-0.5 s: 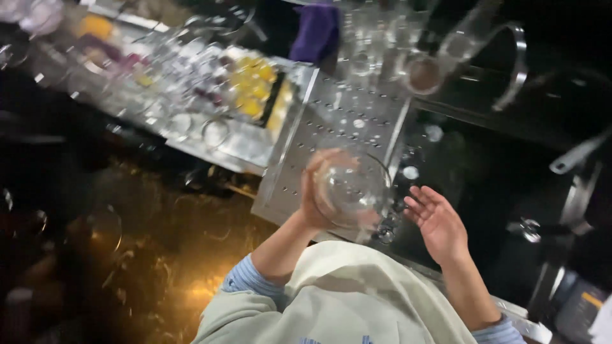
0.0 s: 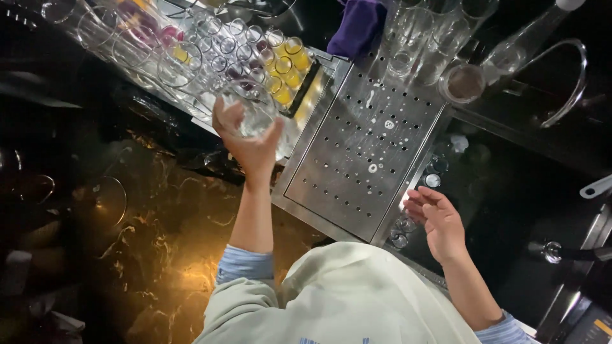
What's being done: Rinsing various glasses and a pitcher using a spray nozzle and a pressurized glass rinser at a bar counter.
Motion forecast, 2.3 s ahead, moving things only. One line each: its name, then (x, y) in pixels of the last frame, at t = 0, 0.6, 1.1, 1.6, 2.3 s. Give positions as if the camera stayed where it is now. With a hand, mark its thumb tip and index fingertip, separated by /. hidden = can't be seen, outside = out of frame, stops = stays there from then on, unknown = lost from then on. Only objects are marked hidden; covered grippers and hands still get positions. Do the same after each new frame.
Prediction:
clear glass pitcher: (249, 115) (234, 101) stops
left hand: (282, 119)/(219, 101) (260, 103)/(195, 107) (343, 165)/(346, 163) (378, 199)/(387, 196) (376, 229)/(384, 227)
right hand: (425, 208)/(422, 189) (432, 205)/(430, 190) (432, 211)/(428, 200) (447, 238)/(444, 227) (437, 216)/(429, 209)

